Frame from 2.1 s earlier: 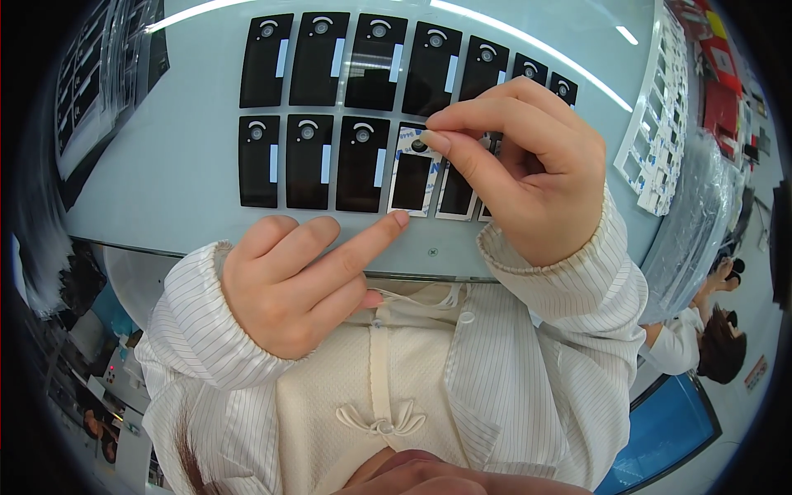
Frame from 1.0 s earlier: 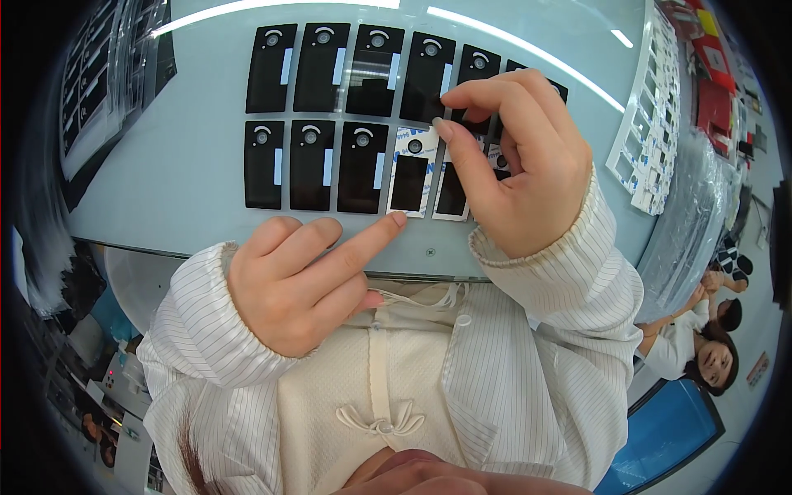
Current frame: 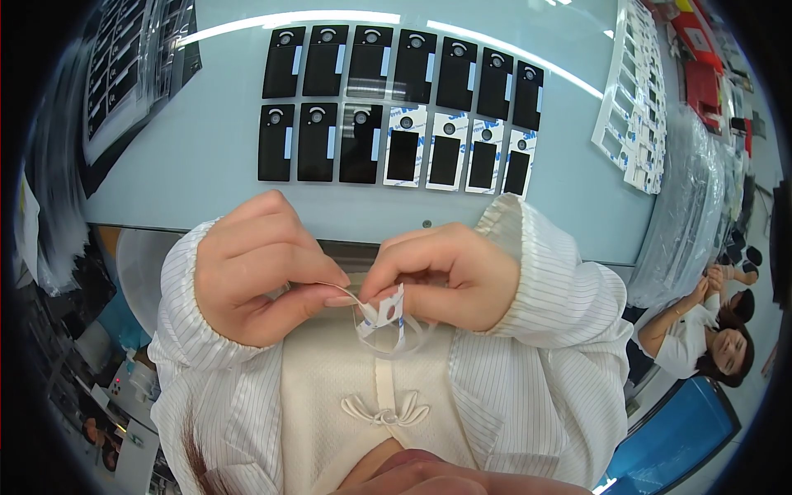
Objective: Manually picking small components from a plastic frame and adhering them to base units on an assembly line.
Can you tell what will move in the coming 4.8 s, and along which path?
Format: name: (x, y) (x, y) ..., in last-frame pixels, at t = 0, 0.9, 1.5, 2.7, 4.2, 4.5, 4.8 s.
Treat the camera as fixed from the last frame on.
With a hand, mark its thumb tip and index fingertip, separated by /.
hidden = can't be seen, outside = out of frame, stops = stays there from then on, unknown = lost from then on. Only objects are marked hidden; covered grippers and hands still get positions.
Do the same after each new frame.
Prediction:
white die-cut adhesive sticker: (382, 312) (340, 258) (390, 149) (367, 154) stops
translucent sticker backing strip: (391, 330) (350, 271) (370, 287) (404, 277) stops
left hand: (336, 294)/(334, 281) (299, 246)/(288, 244) (307, 267)/(287, 255) (315, 271)/(295, 251) (319, 262)/(293, 247) stops
right hand: (384, 301)/(367, 301) (408, 255)/(390, 237) (425, 119)/(419, 101) (397, 128)/(391, 115) stops

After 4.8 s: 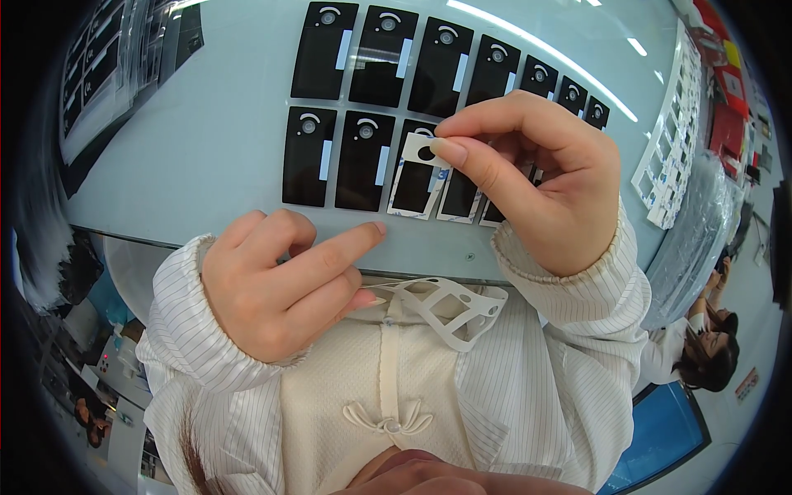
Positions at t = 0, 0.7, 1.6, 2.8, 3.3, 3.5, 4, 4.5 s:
left hand: (345, 288)/(321, 274) (351, 291)/(320, 280) (365, 285)/(330, 278) (361, 285)/(339, 270) (364, 286)/(341, 268) (364, 287)/(341, 268) (365, 283)/(337, 267) (366, 295)/(333, 281)
right hand: (458, 152)/(453, 135) (455, 150)/(453, 132) (455, 149)/(452, 131) (460, 158)/(457, 136) (455, 136)/(454, 121) (453, 136)/(453, 121) (455, 132)/(453, 118) (472, 136)/(469, 95)

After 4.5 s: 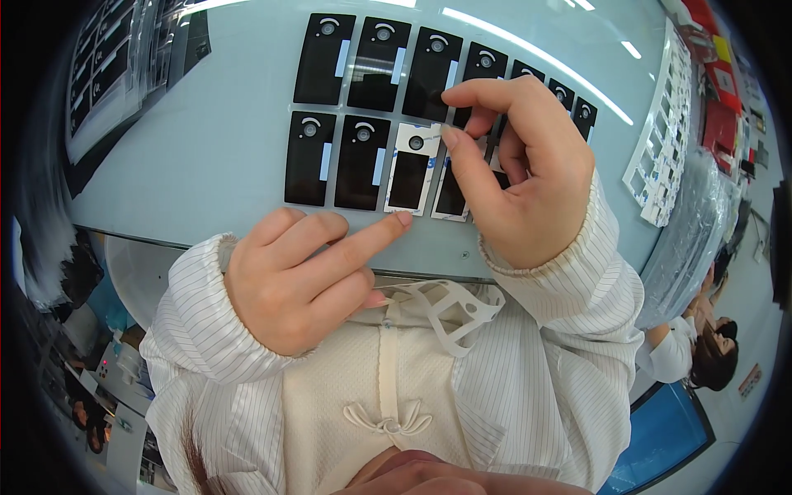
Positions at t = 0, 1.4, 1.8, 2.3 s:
translucent sticker backing strip: (445, 312) (380, 340) (392, 334) (352, 342)
left hand: (362, 291)/(330, 277) (315, 326)/(313, 317) (310, 332)/(304, 324) (309, 335)/(300, 323)
right hand: (461, 135)/(456, 96) (379, 309)/(372, 301) (389, 299)/(373, 288) (387, 341)/(374, 320)

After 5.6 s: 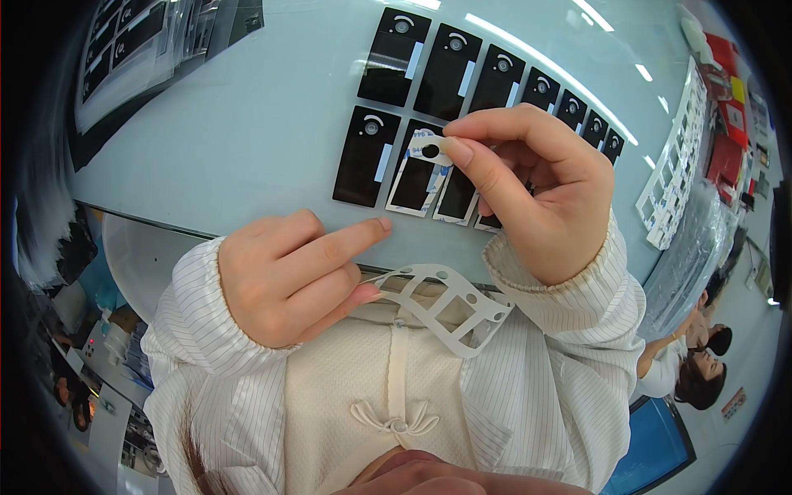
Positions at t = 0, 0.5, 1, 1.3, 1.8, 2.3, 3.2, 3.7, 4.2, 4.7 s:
white die-cut adhesive sticker: hidden hidden hidden hidden hidden hidden (383, 334) (375, 314) (347, 358) (375, 165)
translucent sticker backing strip: (441, 306) (441, 306) (442, 306) (444, 307) (443, 307) (445, 311) (395, 352) (383, 330) (379, 268) (404, 310)
left hand: (348, 283)/(328, 274) (344, 286)/(324, 277) (355, 279)/(310, 279) (355, 278)/(312, 277) (353, 281)/(315, 277) (353, 288)/(331, 278) (351, 344)/(355, 327) (345, 309)/(323, 306) (297, 234)/(276, 250) (321, 265)/(297, 258)
right hand: (461, 151)/(455, 133) (462, 152)/(456, 132) (459, 155)/(454, 135) (458, 140)/(455, 124) (452, 135)/(450, 124) (474, 182)/(468, 140) (394, 309)/(380, 304) (405, 315)/(403, 300) (414, 379)/(389, 377) (416, 130)/(414, 112)

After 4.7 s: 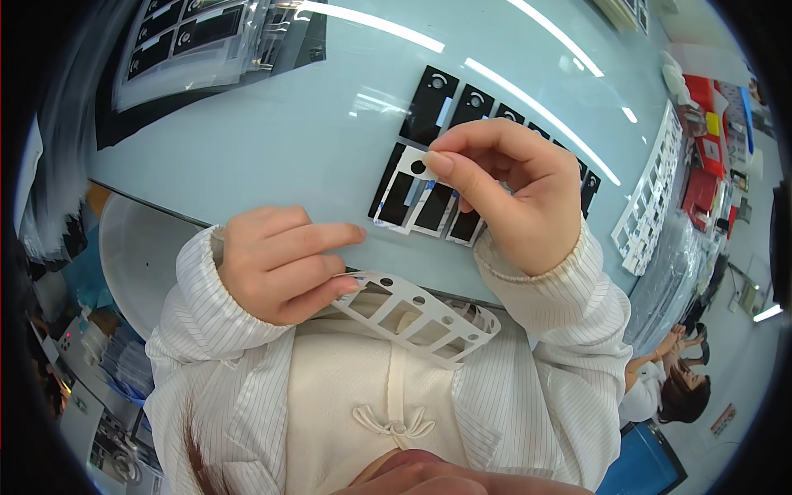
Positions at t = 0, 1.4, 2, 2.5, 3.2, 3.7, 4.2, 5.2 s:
white die-cut adhesive sticker: hidden hidden hidden hidden hidden hidden (359, 327) (450, 340)
translucent sticker backing strip: (415, 317) (413, 312) (414, 314) (412, 313) (412, 314) (411, 315) (415, 340) (467, 354)
left hand: (342, 274)/(323, 265) (340, 277)/(323, 264) (339, 278)/(319, 266) (344, 277)/(313, 268) (343, 276)/(313, 268) (344, 276)/(312, 267) (365, 311)/(350, 307) (444, 355)/(453, 340)
right hand: (439, 165)/(437, 151) (431, 166)/(432, 153) (429, 168)/(430, 155) (430, 172)/(428, 158) (432, 161)/(430, 148) (435, 159)/(442, 135) (442, 338)/(430, 307) (465, 336)/(457, 324)

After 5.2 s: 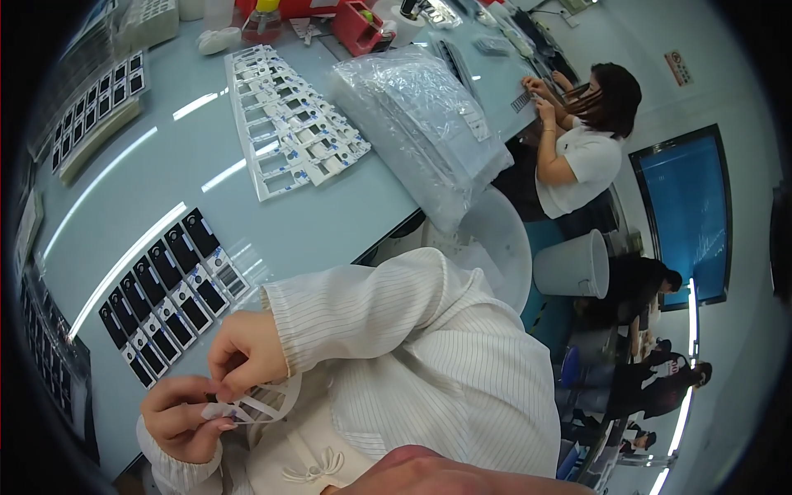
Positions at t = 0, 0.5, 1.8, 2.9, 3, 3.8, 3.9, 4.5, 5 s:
white die-cut adhesive sticker: (223, 410) (210, 385) (207, 228) (209, 240) stops
translucent sticker backing strip: (261, 403) (245, 390) (247, 340) (245, 319) stops
left hand: (233, 420)/(216, 409) (220, 388)/(209, 380) (224, 351)/(222, 308) (216, 318)/(206, 303) (215, 317)/(206, 304) (214, 318)/(206, 305) (213, 318)/(205, 305) (208, 313)/(200, 310) (218, 316)/(207, 307)
right hand: (229, 398)/(229, 395) (216, 376)/(204, 368) (197, 196)/(198, 192) (207, 221)/(205, 214) stops

